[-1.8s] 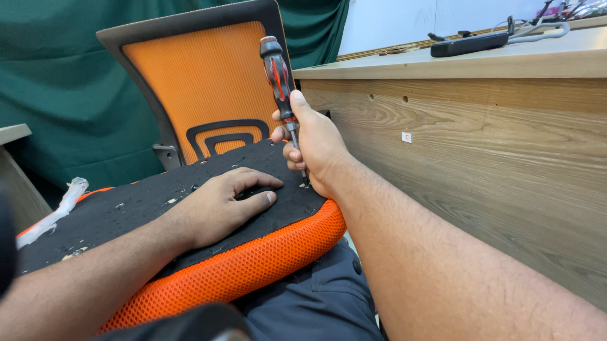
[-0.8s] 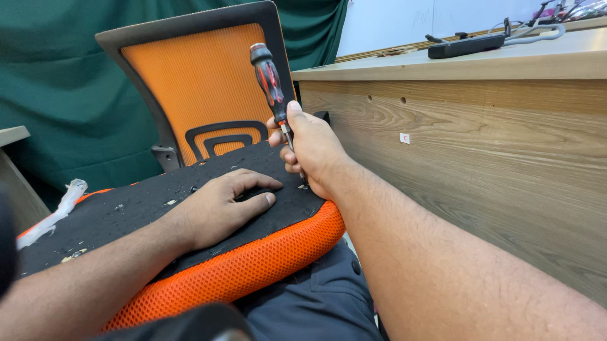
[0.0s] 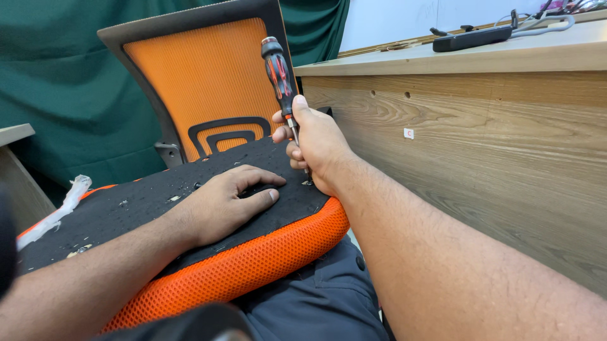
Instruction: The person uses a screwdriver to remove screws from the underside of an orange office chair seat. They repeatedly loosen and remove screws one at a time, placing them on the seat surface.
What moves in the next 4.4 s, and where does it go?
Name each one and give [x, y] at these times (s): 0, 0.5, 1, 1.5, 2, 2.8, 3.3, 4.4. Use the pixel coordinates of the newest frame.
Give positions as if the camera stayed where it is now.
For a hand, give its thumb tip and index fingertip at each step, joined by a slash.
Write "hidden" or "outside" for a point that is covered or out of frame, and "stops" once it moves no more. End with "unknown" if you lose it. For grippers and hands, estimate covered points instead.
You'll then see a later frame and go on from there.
red and black screwdriver: [287, 110] [274, 114] [274, 103] [278, 115] [233, 181] [234, 185] [220, 188] [212, 188]
left hand: [275, 196]/[285, 181] [274, 196]/[282, 182] [274, 197]/[280, 185] [274, 198]/[280, 186] [245, 179]/[250, 151] [235, 185]/[233, 186] [223, 193]/[222, 187] [215, 194]/[216, 188]
right hand: [299, 95]/[277, 119] [287, 104]/[276, 131] [279, 103]/[279, 130] [289, 102]/[272, 131] [254, 182]/[243, 178] [295, 180]/[290, 171] [297, 163]/[292, 158] [302, 162]/[317, 168]

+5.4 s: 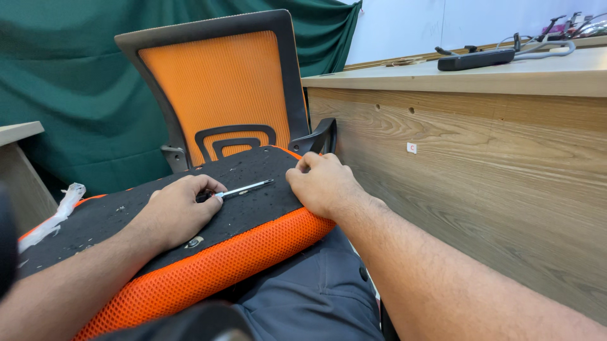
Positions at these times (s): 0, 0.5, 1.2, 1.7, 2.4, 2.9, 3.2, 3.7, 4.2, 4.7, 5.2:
right hand: [293, 174]/[302, 169] [292, 178]/[310, 168] [293, 181]/[311, 168] [300, 182]/[315, 171] [304, 175]/[313, 186] [302, 178]/[305, 181] [305, 179]/[300, 183] [296, 177]/[310, 174] [303, 178]/[304, 181] [299, 183]/[301, 170] [295, 186]/[305, 180]

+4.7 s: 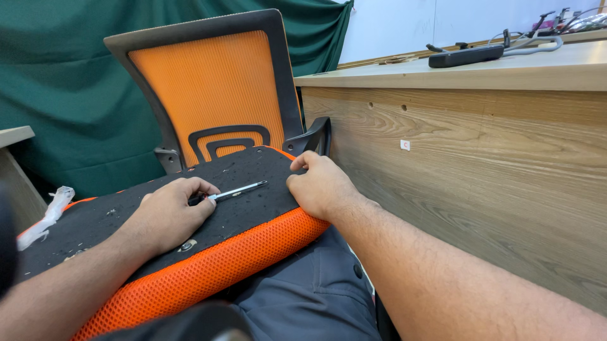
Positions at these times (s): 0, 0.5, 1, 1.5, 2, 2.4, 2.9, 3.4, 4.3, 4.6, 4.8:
right hand: [295, 182]/[296, 169] [290, 184]/[300, 179] [291, 178]/[292, 176] [301, 180]/[297, 176] [299, 182]/[305, 170] [301, 182]/[305, 175] [295, 179]/[302, 177] [296, 177]/[293, 180] [294, 181]/[308, 178] [297, 177]/[305, 177] [296, 178]/[301, 179]

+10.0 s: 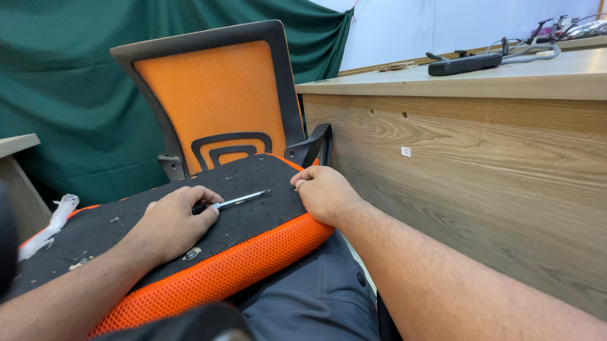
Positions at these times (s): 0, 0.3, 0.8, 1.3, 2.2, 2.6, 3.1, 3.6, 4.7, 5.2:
red and black screwdriver: [212, 206] [212, 207] [211, 207] [212, 207] [201, 213] [206, 218] [210, 219] [199, 215] [192, 214] [194, 214]
orange chair seat with black underside: [178, 238] [178, 238] [178, 238] [178, 238] [183, 246] [187, 248] [190, 250] [190, 243] stops
small black screw: hidden hidden hidden hidden hidden hidden hidden [251, 205] hidden [240, 214]
left hand: [215, 213]/[216, 209] [214, 213]/[217, 207] [218, 214]/[217, 205] [218, 211]/[216, 205] [204, 221]/[204, 213] [209, 224]/[207, 216] [217, 225]/[215, 217] [201, 218]/[206, 209] [192, 220]/[199, 207] [194, 221]/[204, 209]
right hand: [296, 181]/[293, 186] [293, 189]/[296, 191] [296, 186]/[295, 189] [287, 180]/[286, 182] [248, 203]/[259, 199] [244, 212]/[253, 202] [250, 186]/[253, 187] [258, 191]/[257, 192] [247, 208]/[238, 209] [252, 209]/[238, 209]

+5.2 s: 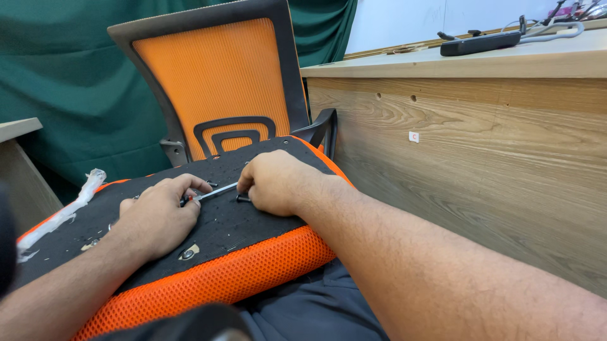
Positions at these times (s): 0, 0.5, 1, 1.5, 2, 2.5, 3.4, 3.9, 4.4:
small black screw: [243, 199] [226, 212] hidden hidden hidden hidden hidden hidden hidden
right hand: [256, 194]/[241, 194] [236, 210]/[220, 214] [228, 207]/[224, 201] [247, 180]/[252, 181] [250, 182]/[260, 184] [248, 193]/[247, 188] [247, 190]/[251, 188] [248, 190]/[257, 186] [240, 194]/[252, 187]

